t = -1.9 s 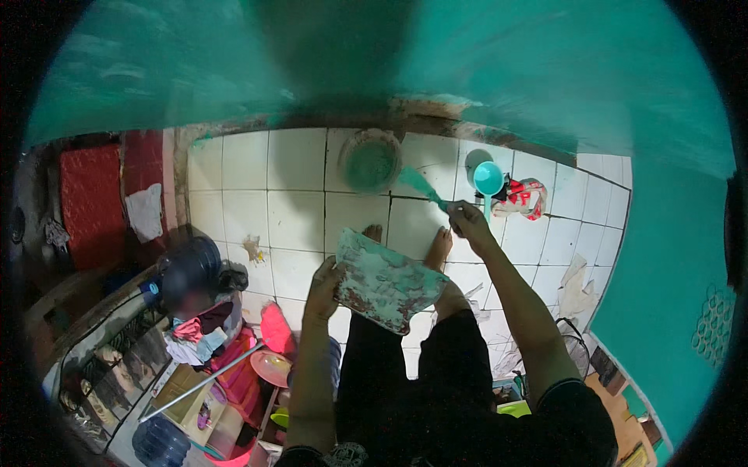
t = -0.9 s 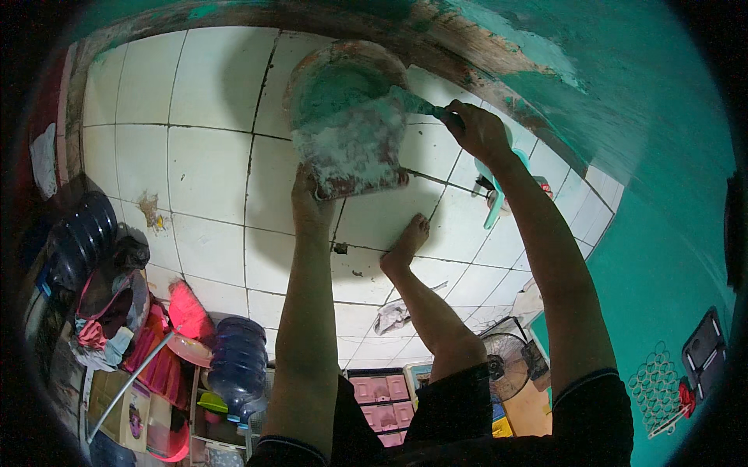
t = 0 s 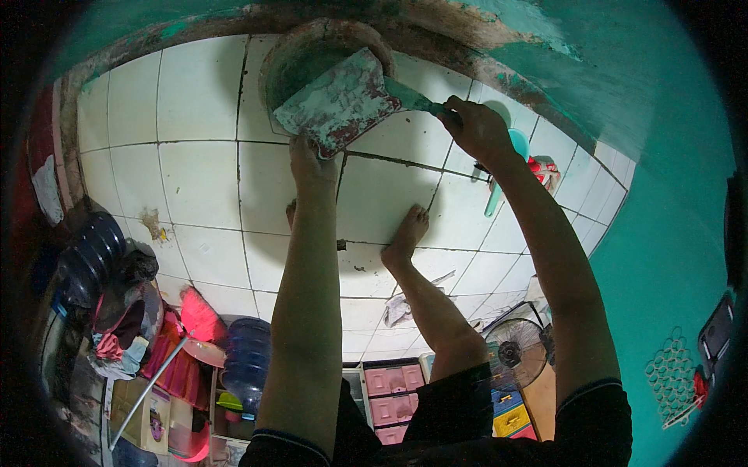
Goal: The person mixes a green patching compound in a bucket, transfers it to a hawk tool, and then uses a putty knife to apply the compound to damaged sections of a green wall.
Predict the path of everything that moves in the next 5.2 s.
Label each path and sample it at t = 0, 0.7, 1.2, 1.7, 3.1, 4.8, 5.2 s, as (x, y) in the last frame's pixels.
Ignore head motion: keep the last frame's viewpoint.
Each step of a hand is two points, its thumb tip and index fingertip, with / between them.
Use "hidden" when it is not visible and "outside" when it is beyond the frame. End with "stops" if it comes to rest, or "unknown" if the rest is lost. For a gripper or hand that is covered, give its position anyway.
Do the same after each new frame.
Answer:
wide flat plaster-covered hawk plate: (339, 103) (295, 214) (299, 215) (280, 205) (270, 199) (277, 191) (281, 193)
putty knife with teal handle: (417, 102) (376, 94) (337, 89) (357, 66) (354, 79) (344, 83) (331, 87)
left hand: (302, 127)/(306, 116) (245, 236)/(250, 219) (246, 227)/(252, 216) (230, 219)/(234, 209) (222, 217)/(227, 202) (224, 204)/(229, 193) (226, 206)/(233, 194)
right hand: (444, 116)/(451, 111) (398, 104)/(408, 104) (350, 92)/(352, 88) (360, 77)/(362, 72) (359, 95)/(360, 92) (344, 88)/(351, 86) (338, 85)/(342, 89)

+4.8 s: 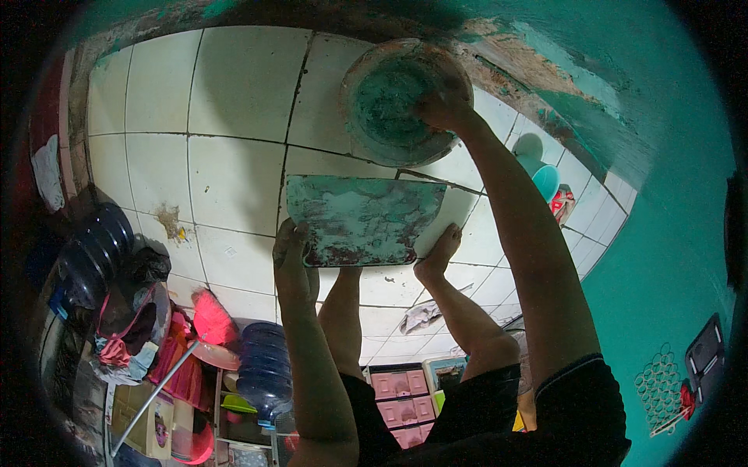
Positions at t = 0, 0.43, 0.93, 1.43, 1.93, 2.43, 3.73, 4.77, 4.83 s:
wide flat plaster-covered hawk plate: (363, 219) (366, 222) (367, 220) (368, 222) (368, 221) (370, 220) (379, 264) (417, 223) (415, 224)
putty knife with teal handle: (411, 107) (402, 111) (396, 108) (399, 109) (397, 123) (426, 128) (457, 142) (402, 121) (407, 123)
left hand: (302, 228)/(304, 214) (302, 229)/(306, 216) (308, 230)/(309, 215) (307, 231)/(310, 218) (308, 229)/(311, 216) (310, 227)/(313, 216) (321, 266)/(328, 256) (383, 169)/(380, 166) (384, 168)/(380, 166)
right hand: (413, 112)/(416, 110) (411, 110)/(411, 113) (402, 121)/(400, 118) (400, 119)/(405, 118) (402, 130)/(408, 127) (443, 133)/(447, 147) (477, 170)/(477, 157) (416, 135)/(414, 127) (415, 136)/(415, 127)

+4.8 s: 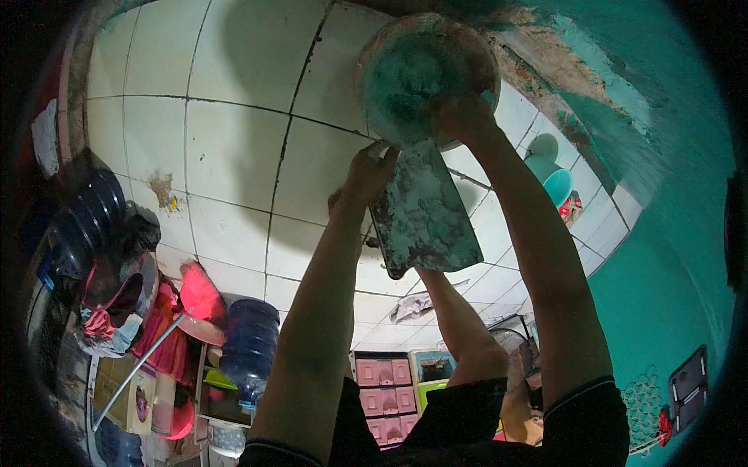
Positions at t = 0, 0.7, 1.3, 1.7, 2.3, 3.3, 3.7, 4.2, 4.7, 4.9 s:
wide flat plaster-covered hawk plate: (423, 211) (427, 208) (422, 210) (420, 211) (420, 212) (410, 234) (451, 161) (473, 136) (450, 119) (454, 143)
putty knife with teal handle: (425, 103) (443, 106) (441, 96) (443, 86) (423, 107) (446, 102) (444, 99) (429, 95) (476, 164) (515, 151)
left hand: (396, 147)/(391, 145) (398, 148)/(397, 144) (396, 148)/(395, 146) (395, 150)/(393, 146) (396, 151)/(396, 147) (373, 185)/(368, 190) (408, 150)/(415, 157) (415, 137)/(425, 145) (397, 120)/(402, 135) (396, 131)/(392, 142)
right hand: (433, 117)/(433, 108) (451, 117)/(450, 114) (443, 110)/(441, 103) (446, 103)/(441, 98) (428, 113)/(421, 103) (465, 114)/(461, 122) (486, 137)/(477, 151) (476, 157)/(474, 145) (491, 167)/(481, 173) (525, 151)/(513, 155)

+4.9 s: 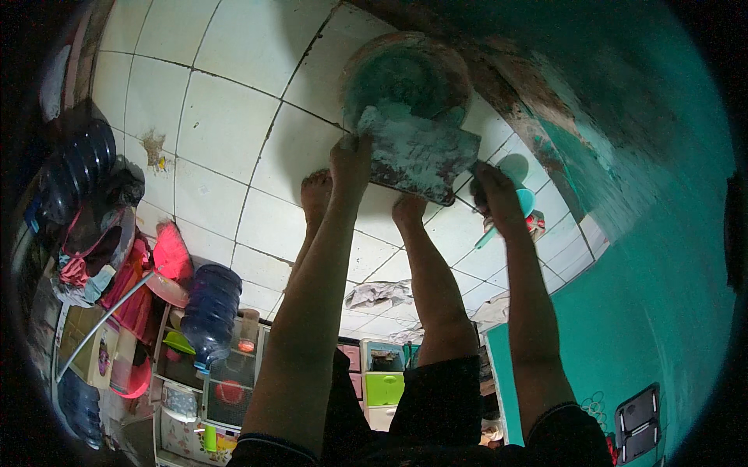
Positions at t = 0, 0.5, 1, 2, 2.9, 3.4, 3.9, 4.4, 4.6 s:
wide flat plaster-covered hawk plate: (418, 152) (404, 159) (401, 161) (405, 166) (389, 186) (386, 187) (377, 200) (413, 249) (451, 310)
putty knife with teal handle: (472, 167) (444, 132) (436, 140) (445, 146) (434, 116) (399, 94) (424, 98) (527, 212) (565, 246)
left hand: (369, 133)/(365, 142) (370, 133)/(361, 131) (371, 131)/(359, 127) (385, 129)/(372, 130) (356, 149)/(348, 150) (354, 151)/(348, 153) (342, 158)/(335, 159) (358, 196)/(356, 179) (414, 258)/(403, 225)
right hand: (481, 169)/(471, 170) (471, 138)/(463, 150) (462, 160)/(456, 158) (473, 154)/(467, 160) (444, 98)/(437, 99) (405, 78)/(404, 77) (439, 119)/(430, 126) (543, 259)/(522, 256) (569, 287)/(549, 281)

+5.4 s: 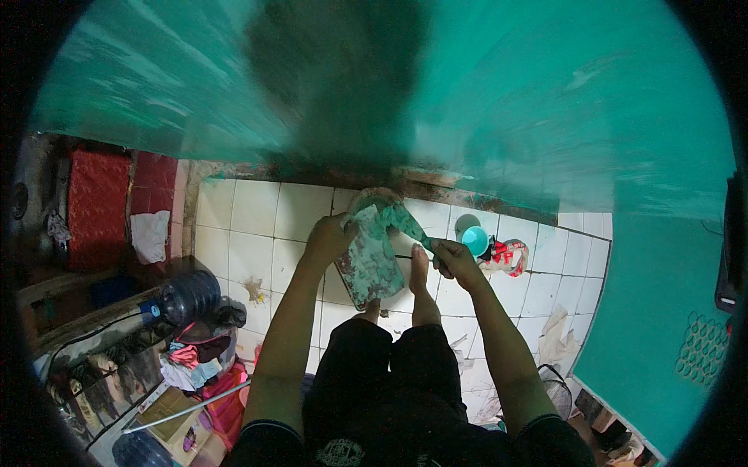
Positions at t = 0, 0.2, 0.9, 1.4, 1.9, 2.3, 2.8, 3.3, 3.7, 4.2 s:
wide flat plaster-covered hawk plate: (369, 257) (370, 259) (419, 286) (528, 298) (607, 332) (625, 358) (640, 342) (646, 317) (657, 325) (662, 333)
putty knife with teal handle: (414, 230) (416, 234) (459, 271) (561, 298) (620, 352) (631, 389) (626, 428) (623, 454) (622, 460) (619, 454)
left hand: (356, 227)/(351, 222) (363, 227)/(354, 221) (425, 247)/(425, 243) (552, 263)/(547, 256) (628, 306)/(623, 300) (642, 334)/(638, 333) (655, 321)/(650, 322) (658, 305)/(653, 301) (667, 320)/(663, 314) (671, 325)/(668, 323)
right hand: (437, 244)/(432, 251) (434, 250)/(429, 253) (467, 299)/(463, 292) (562, 319)/(550, 323) (615, 367)/(608, 365) (623, 402)/(620, 399) (619, 435)/(620, 431) (621, 453)/(623, 449) (622, 457)/(623, 455) (620, 445)/(621, 447)

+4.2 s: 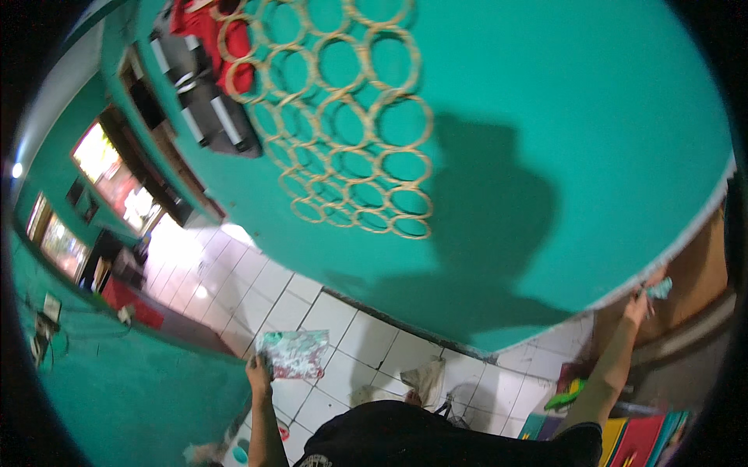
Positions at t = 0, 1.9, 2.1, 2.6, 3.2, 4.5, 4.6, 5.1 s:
wide flat plaster-covered hawk plate: (293, 354) (228, 375) (229, 373) (253, 344) (276, 337) (310, 330) (312, 327) (323, 325)
left hand: (260, 353)/(265, 353) (213, 391)/(218, 391) (213, 394)/(218, 394) (223, 368)/(228, 365) (240, 348)/(246, 350) (278, 330)/(280, 331) (279, 328)/(282, 327) (287, 324)/(290, 322)
right hand: (637, 291)/(642, 284) (418, 379)/(423, 382) (424, 382)/(429, 385) (436, 391)/(441, 390) (438, 403)/(438, 410) (652, 311)/(644, 324) (653, 307)/(645, 312) (653, 299)/(649, 298)

